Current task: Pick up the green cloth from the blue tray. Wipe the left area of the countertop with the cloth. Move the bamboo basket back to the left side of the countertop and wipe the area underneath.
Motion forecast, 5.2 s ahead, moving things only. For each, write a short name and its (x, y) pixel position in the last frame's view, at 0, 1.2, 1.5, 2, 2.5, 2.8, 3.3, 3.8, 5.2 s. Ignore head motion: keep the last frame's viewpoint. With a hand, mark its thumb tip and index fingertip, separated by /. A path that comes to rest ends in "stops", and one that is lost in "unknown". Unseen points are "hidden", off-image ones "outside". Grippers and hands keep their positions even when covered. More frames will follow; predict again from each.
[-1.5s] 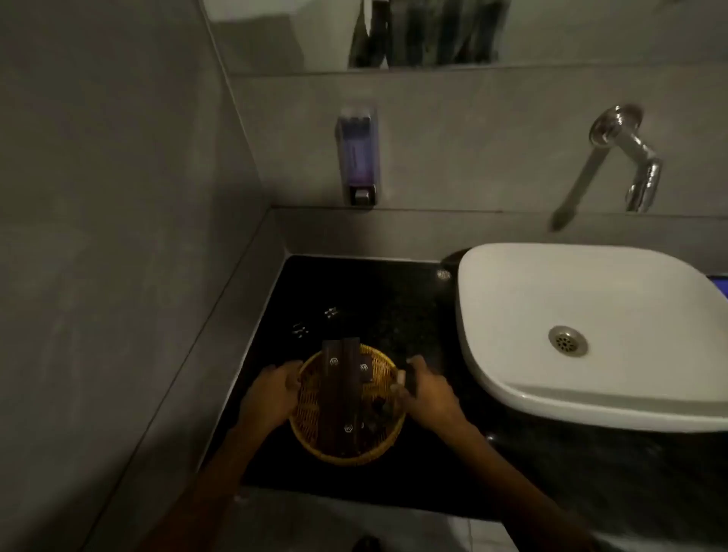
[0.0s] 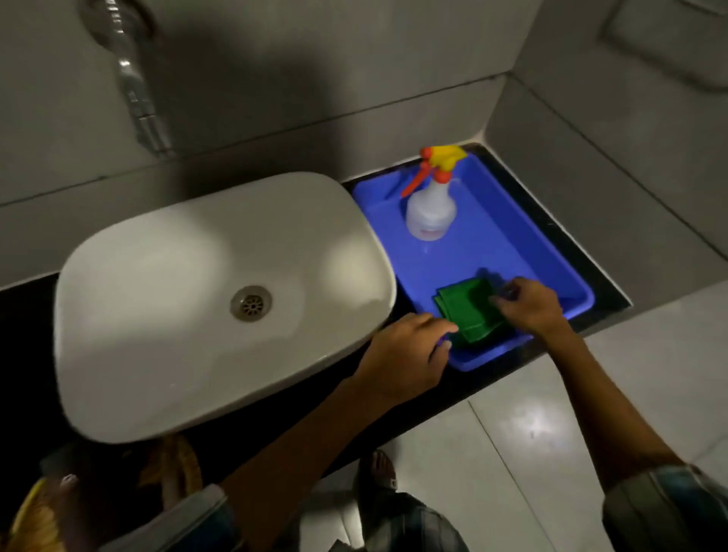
round bamboo basket: (105, 506) (105, 506) (105, 506) (105, 506) (105, 506) (105, 506) (105, 506) (105, 506) (37, 500)
folded green cloth: (470, 308) outside outside outside outside outside outside outside outside
left hand: (449, 341)/(454, 328) outside outside outside outside outside (10, 325)/(3, 295) outside outside
right hand: (489, 300)/(504, 295) outside outside outside/(29, 349) (22, 365)/(60, 338) (19, 366)/(57, 339) (28, 367)/(59, 340) (7, 371)/(40, 341) outside

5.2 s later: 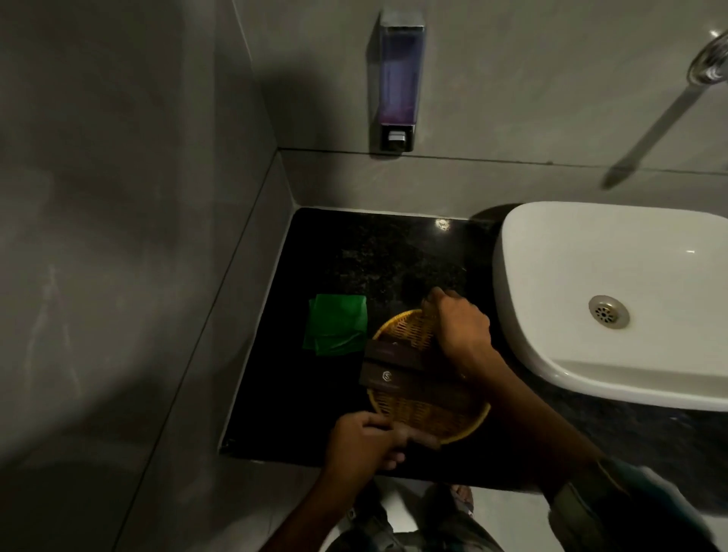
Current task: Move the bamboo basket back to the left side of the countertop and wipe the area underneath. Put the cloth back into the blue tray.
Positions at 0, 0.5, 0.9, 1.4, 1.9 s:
round bamboo basket: (427, 378) (423, 361) stops
folded green cloth: (337, 324) (336, 321) (348, 286) outside outside
left hand: (404, 436)/(396, 429) (319, 340)/(315, 330) (339, 300)/(300, 289) (727, 266)/(675, 227) outside
right hand: (430, 309)/(430, 300) (346, 300)/(348, 286) (349, 277)/(349, 278) outside outside

